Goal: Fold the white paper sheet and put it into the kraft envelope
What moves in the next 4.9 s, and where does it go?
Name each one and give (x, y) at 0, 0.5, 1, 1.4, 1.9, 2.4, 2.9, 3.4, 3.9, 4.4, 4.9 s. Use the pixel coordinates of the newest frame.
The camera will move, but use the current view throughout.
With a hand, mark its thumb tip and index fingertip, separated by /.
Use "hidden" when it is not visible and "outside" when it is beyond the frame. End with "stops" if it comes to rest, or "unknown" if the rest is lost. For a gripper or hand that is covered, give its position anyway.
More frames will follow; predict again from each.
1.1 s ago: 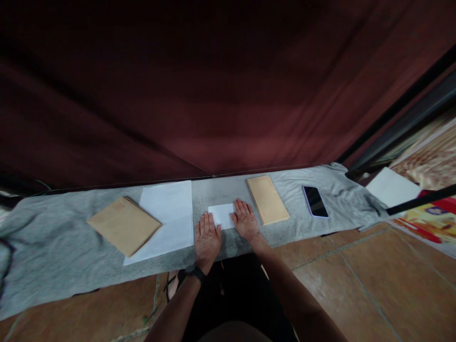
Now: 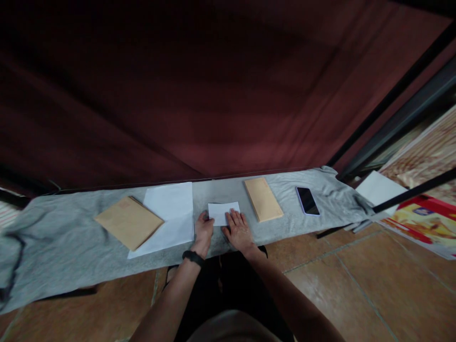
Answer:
right hand: (225, 228)/(227, 214) (232, 212)/(225, 210) (244, 220)/(243, 212) (222, 225)/(222, 214) (224, 223)/(223, 214) (227, 224)/(223, 211) (230, 221)/(230, 209) stops

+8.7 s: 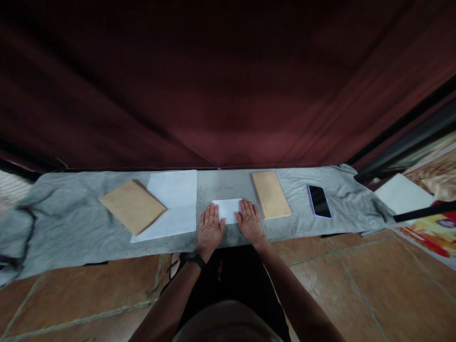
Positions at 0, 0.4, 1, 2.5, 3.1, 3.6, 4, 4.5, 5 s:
left hand: (223, 220)/(217, 207) (219, 222)/(216, 208) (231, 216)/(227, 202) (221, 221)/(214, 207) (222, 222)/(222, 208) (220, 220)/(215, 206) (216, 216)/(210, 202) (223, 210)/(219, 203) (220, 215)/(210, 200)
right hand: (237, 215)/(241, 202) (241, 216)/(243, 203) (242, 216)/(243, 204) (245, 216)/(246, 204) (233, 228)/(235, 214) (236, 229)/(240, 214) (236, 228)/(240, 214) (238, 220)/(234, 209) (235, 219)/(232, 223)

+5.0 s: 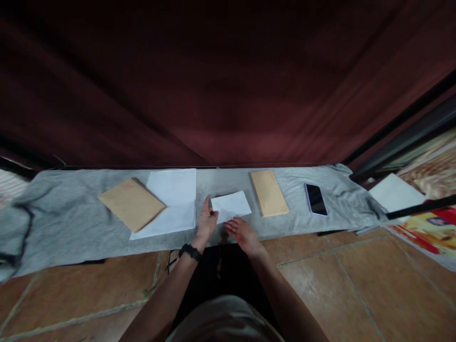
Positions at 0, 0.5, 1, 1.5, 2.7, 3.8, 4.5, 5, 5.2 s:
left hand: (219, 213)/(209, 198) (215, 212)/(211, 195) (232, 214)/(231, 202) (229, 217)/(231, 202) (230, 216)/(230, 203) (224, 217)/(217, 204) (223, 218)/(217, 204) unknown
right hand: (233, 217)/(231, 220) (234, 215)/(233, 204) (237, 214)/(234, 204) (227, 211)/(227, 200) (234, 212)/(237, 200) (237, 213)/(241, 200) (232, 212)/(235, 200) unknown

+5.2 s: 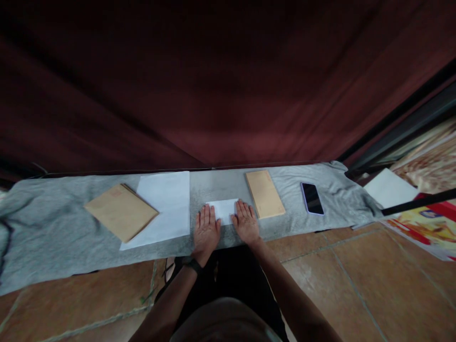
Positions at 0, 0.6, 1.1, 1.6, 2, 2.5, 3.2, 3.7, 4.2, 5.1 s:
left hand: (219, 221)/(213, 207) (226, 219)/(223, 205) (223, 219)/(224, 206) (215, 222)/(209, 208) (214, 222)/(209, 209) (214, 223)/(209, 210) (219, 216)/(221, 214) (210, 211)/(212, 203) (211, 216)/(208, 202) (218, 223)/(211, 209)
right hand: (233, 217)/(237, 203) (234, 216)/(236, 203) (227, 216)/(228, 204) (233, 216)/(237, 202) (238, 221)/(241, 209) (239, 213)/(238, 214) (225, 234)/(219, 227) (232, 219)/(228, 210) (225, 223)/(227, 209) (227, 215)/(228, 203)

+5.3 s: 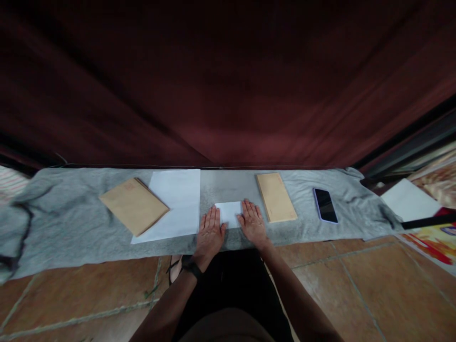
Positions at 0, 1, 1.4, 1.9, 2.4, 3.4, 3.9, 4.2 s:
left hand: (223, 225)/(218, 210) (174, 224)/(170, 210) (231, 233)/(231, 218) (218, 221)/(210, 204) (221, 226)/(221, 210) (228, 223)/(229, 208) stops
right hand: (239, 217)/(242, 203) (240, 217)/(243, 204) (237, 212)/(237, 201) (239, 200)/(236, 199) (246, 231)/(238, 228) (246, 239)/(237, 231) (227, 219)/(226, 207) (229, 221)/(231, 208)

